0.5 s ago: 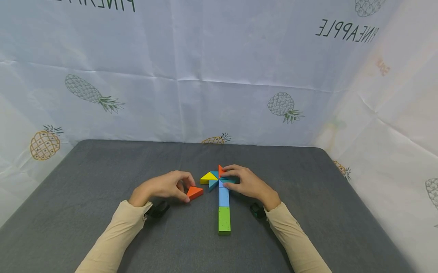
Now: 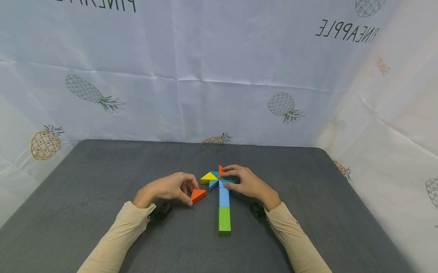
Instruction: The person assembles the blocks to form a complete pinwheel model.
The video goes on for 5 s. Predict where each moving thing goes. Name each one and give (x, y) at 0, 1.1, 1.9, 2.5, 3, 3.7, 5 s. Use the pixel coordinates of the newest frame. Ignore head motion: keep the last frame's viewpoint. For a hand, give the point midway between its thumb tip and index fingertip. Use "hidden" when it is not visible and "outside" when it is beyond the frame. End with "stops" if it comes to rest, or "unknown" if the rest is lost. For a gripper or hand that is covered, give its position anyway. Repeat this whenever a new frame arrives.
orange triangular block: (198, 195) (205, 195) (210, 194) (210, 194) (212, 193) (214, 192) (216, 190)
left hand: (193, 201) (201, 201) (206, 200) (207, 200) (210, 200) (213, 198) (213, 192)

